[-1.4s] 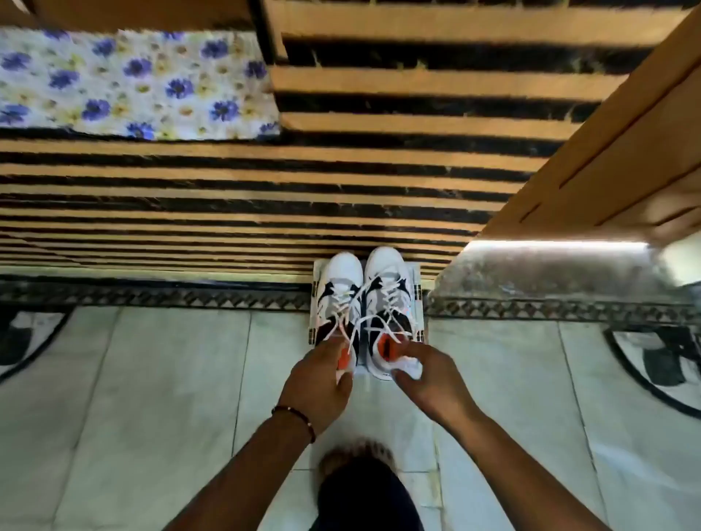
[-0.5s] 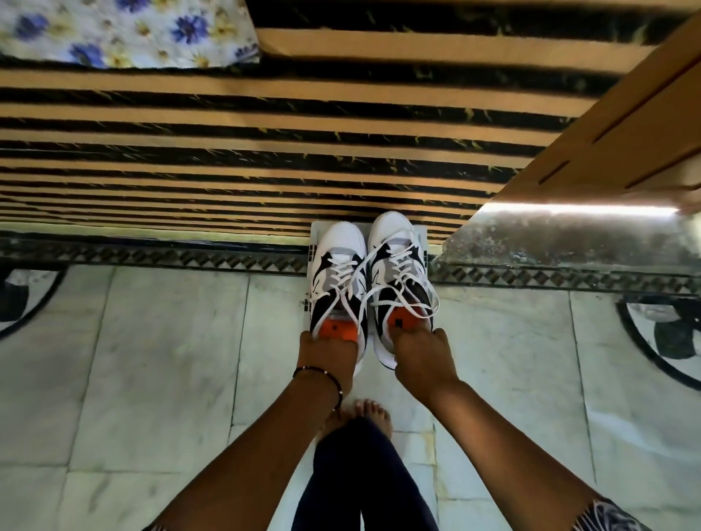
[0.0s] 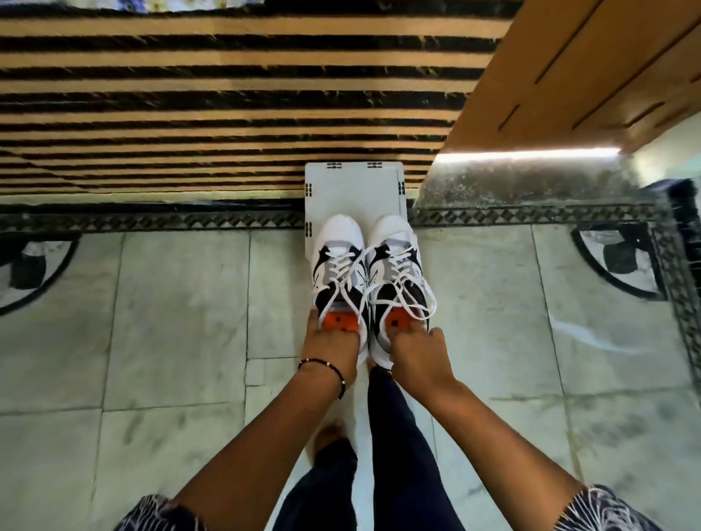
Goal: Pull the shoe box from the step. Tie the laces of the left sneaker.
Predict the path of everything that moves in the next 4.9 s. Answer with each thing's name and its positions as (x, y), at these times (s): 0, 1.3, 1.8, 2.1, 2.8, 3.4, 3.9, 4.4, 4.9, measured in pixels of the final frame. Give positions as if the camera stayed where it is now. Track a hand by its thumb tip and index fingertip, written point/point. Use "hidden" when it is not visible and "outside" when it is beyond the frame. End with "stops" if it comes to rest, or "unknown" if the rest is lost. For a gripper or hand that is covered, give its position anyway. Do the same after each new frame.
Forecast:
white and black sneaker with orange insole: (338, 287) (342, 334) (342, 341) (344, 347) stops
white and black sneaker with orange insole: (396, 287) (375, 327) (377, 337) stops
left hand: (351, 351)/(354, 326) (357, 370)/(351, 361) (337, 332)/(340, 334) (322, 337)/(324, 339) (338, 341)/(340, 338) (342, 343)/(337, 345) (338, 342)/(336, 350) (304, 337)/(305, 339) (335, 342)/(330, 327)
right hand: (404, 353)/(391, 330) (374, 372)/(373, 361) (345, 332)/(344, 335) (356, 333)/(355, 337) (346, 338)/(346, 347) (347, 341)/(343, 341) (344, 344)/(340, 342) (368, 332)/(366, 334) (372, 323)/(372, 313)

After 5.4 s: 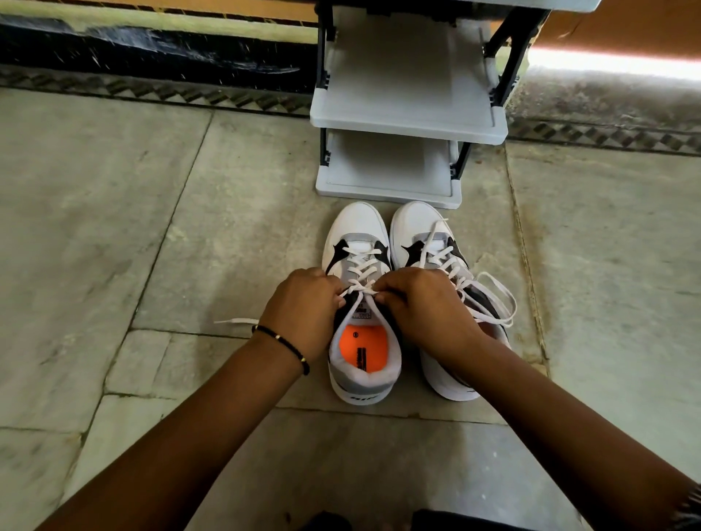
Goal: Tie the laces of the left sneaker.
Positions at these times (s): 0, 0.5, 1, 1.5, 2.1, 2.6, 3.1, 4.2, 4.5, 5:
white and black sneaker with orange insole: (360, 302) (354, 303) (353, 305) (349, 309) (346, 305) (344, 320) stops
left hand: (344, 285)/(342, 281) (320, 291)/(321, 305) (296, 300)/(307, 312) (294, 291)/(307, 299) (289, 252)/(308, 278) (328, 284)/(335, 260) (336, 288)/(330, 273) (344, 280)/(340, 283) (345, 281)/(347, 283) (347, 288)/(345, 265)
right hand: (380, 288)/(372, 293) (385, 291)/(379, 299) (406, 299)/(401, 305) (393, 320)/(389, 330) (392, 264)/(391, 287) (358, 288)/(340, 266) (347, 280)/(348, 275) (352, 285)/(347, 289) stops

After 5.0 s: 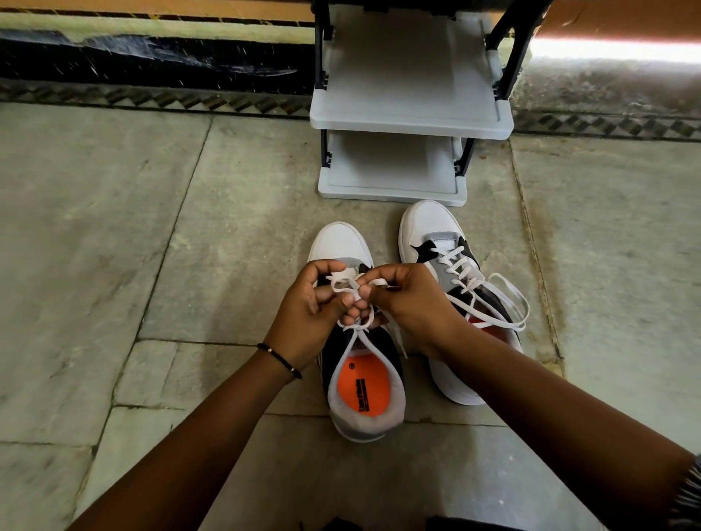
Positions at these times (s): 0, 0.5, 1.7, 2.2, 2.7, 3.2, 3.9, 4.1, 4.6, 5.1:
left hand: (354, 293)/(350, 269) (351, 282)/(348, 271) (348, 283)/(367, 279) (298, 325)/(301, 331) (314, 306)/(324, 310) (302, 316)/(306, 329) (341, 332)/(340, 331) (330, 316)/(328, 317) (331, 286)/(317, 324) (322, 279)/(320, 309)
right hand: (363, 287)/(354, 290) (364, 291)/(354, 293) (365, 291)/(374, 299) (397, 310)/(398, 311) (369, 324)/(373, 316) (401, 324)/(391, 328) (364, 325)/(358, 305) (354, 317)/(365, 332) (357, 290)/(354, 320) (363, 287)/(364, 317)

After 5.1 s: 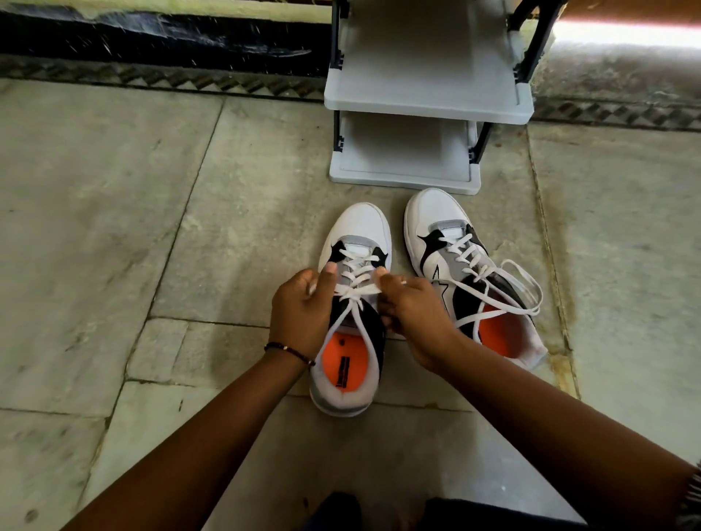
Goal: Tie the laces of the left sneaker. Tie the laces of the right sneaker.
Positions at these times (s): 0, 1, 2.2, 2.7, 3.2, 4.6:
white and black sneaker with orange insole: (352, 307) (349, 261) (357, 259) stops
white and black sneaker with orange insole: (469, 285) (466, 291) (473, 304) (473, 294) (476, 302) (495, 300)
left hand: (333, 260)/(330, 290) (409, 299)/(392, 261) (472, 289)/(468, 286) (484, 289)/(467, 279) (471, 265)/(470, 268) (472, 232)/(484, 236)
right hand: (374, 268)/(374, 298) (519, 287)/(520, 286) (487, 292)/(492, 295) (479, 251)/(470, 263) (461, 298)/(459, 294) (515, 223)/(500, 256)

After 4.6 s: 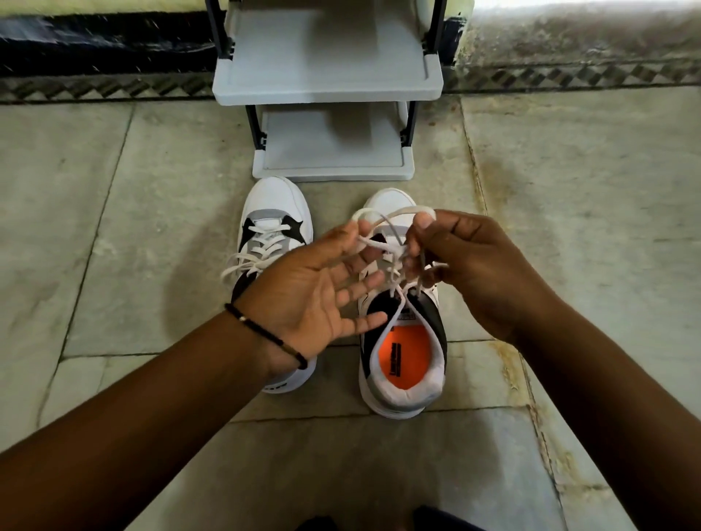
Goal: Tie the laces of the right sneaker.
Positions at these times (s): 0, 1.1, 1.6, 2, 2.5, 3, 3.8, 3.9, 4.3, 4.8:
white and black sneaker with orange insole: (400, 304) (392, 304) (383, 316) (385, 316) (376, 319) stops
left hand: (360, 232)/(378, 235) (367, 289)/(368, 281) (329, 294)/(345, 299) (327, 292)/(342, 299) (331, 290)/(325, 291) (326, 249)/(348, 268) (360, 274)/(376, 254) (368, 281)/(373, 262) (386, 294)/(390, 284) (369, 277)/(374, 272)
right hand: (414, 215)/(404, 254) (405, 302)/(405, 290) (440, 309)/(421, 316) (440, 316)/(422, 322) (421, 311)/(427, 328) (419, 264)/(399, 265) (388, 276)/(369, 249) (387, 272)/(380, 249) (386, 268)/(386, 261) (411, 241)/(408, 250)

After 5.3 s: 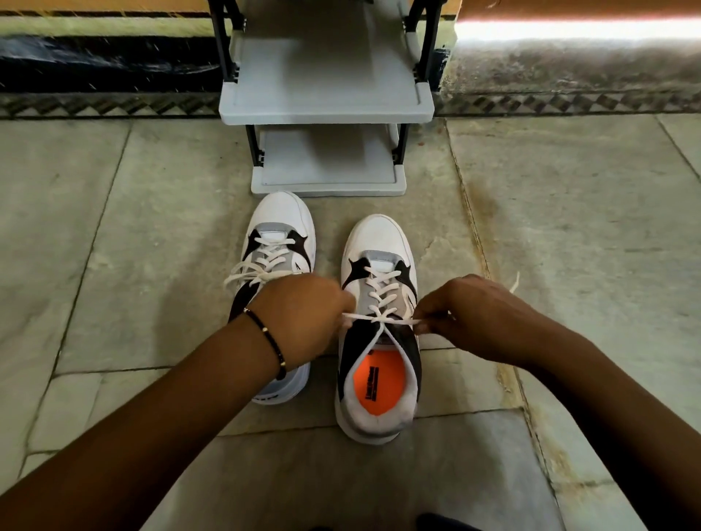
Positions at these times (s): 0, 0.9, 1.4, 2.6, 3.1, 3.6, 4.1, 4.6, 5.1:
left hand: (351, 304)/(357, 291) (372, 275)/(390, 265) (374, 288)/(404, 276) (383, 298)/(380, 294) (381, 283)/(381, 292) (379, 295)/(381, 291) (388, 319)/(372, 294) (369, 284)/(393, 279) (363, 294)/(379, 289)
right hand: (412, 321)/(413, 327) (395, 270)/(373, 260) (387, 287)/(375, 256) (389, 301)/(373, 291) (388, 296)/(377, 293) (393, 295)/(383, 294) (392, 309)/(382, 297) (391, 302)/(399, 295) (391, 302)/(397, 295)

